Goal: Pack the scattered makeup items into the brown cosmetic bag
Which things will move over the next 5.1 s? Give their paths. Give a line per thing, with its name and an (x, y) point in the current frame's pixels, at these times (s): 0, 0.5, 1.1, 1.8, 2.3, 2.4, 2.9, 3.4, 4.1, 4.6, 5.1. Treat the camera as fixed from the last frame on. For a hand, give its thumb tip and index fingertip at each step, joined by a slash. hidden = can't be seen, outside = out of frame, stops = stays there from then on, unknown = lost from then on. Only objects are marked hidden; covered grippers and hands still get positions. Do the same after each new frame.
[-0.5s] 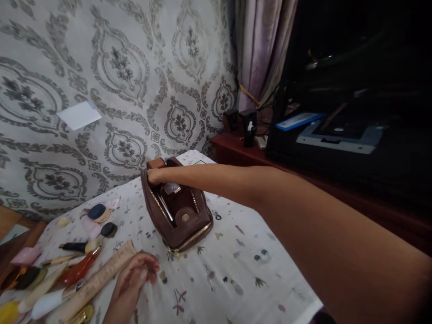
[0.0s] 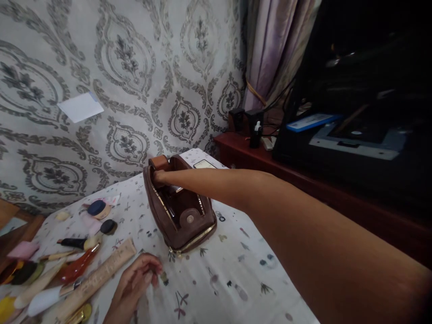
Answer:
amber orange bottle: (76, 267) (76, 267) (76, 267) (91, 260) (81, 255) (86, 256) (109, 247) (110, 244) (127, 276) (133, 296) (131, 292)
peach cosmetic tube: (99, 278) (99, 278) (99, 278) (99, 278) (99, 278) (99, 278) (99, 278) (99, 278) (104, 270) (108, 265) (102, 262)
left hand: (151, 268)/(158, 266) (150, 269)/(159, 266) (130, 262)/(136, 259) (82, 270)/(89, 257) (81, 261)/(83, 257) (79, 257)/(79, 254) (95, 258)/(100, 250) (103, 258)/(99, 253) (101, 286)/(112, 263) (98, 285)/(102, 269) (97, 252)/(105, 243)

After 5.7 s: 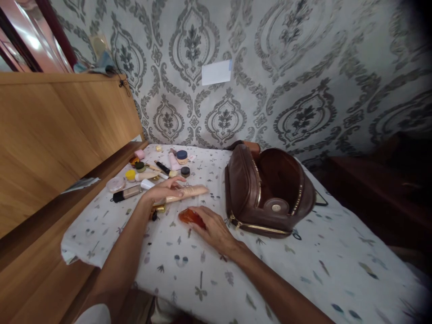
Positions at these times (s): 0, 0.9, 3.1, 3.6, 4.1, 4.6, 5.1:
left hand: (182, 196)/(185, 183) (158, 200)/(158, 199) unknown

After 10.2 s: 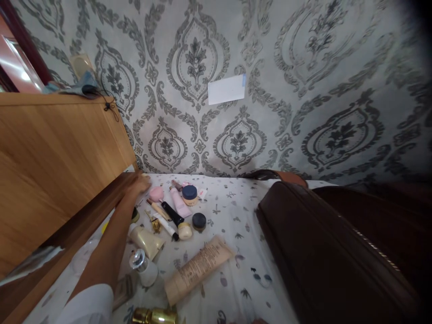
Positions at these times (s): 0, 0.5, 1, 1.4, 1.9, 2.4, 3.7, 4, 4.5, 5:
round pink powder jar: (82, 261) (82, 261) (82, 261) (82, 261) (82, 261) (82, 261) (82, 261) (82, 261) (77, 265) (60, 269)

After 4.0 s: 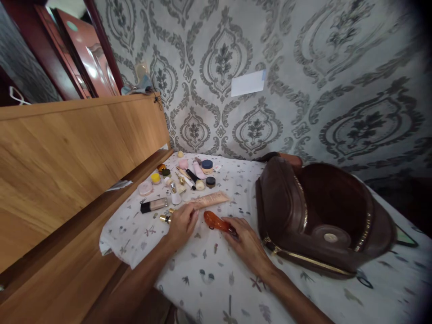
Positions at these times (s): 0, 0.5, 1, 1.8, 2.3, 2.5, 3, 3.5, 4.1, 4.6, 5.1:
amber orange bottle: (219, 223) (218, 223) (211, 222) (208, 219) stops
round pink powder jar: (145, 188) (143, 189) (141, 182) (221, 216) (230, 223) (230, 223) (229, 220) (228, 222) (231, 226) (229, 223) (256, 221)
left hand: (195, 210)/(200, 205) (151, 187)/(146, 181) (147, 180)/(142, 177) (209, 198)/(229, 208) (217, 204)/(237, 216) (220, 204)/(235, 216) (238, 236)/(226, 205) (238, 242)/(222, 205) (239, 243)/(230, 213) (236, 242)/(225, 207) (235, 240)/(223, 206)
right hand: (225, 231)/(219, 221) (226, 231)/(219, 222) (218, 229)/(210, 219) (223, 234)/(232, 211) (239, 227)/(239, 214) (243, 225)/(239, 214) (240, 229)/(236, 214) (240, 230)/(234, 211) (220, 241)/(236, 209) (231, 237)/(234, 213) (281, 225)/(247, 216)

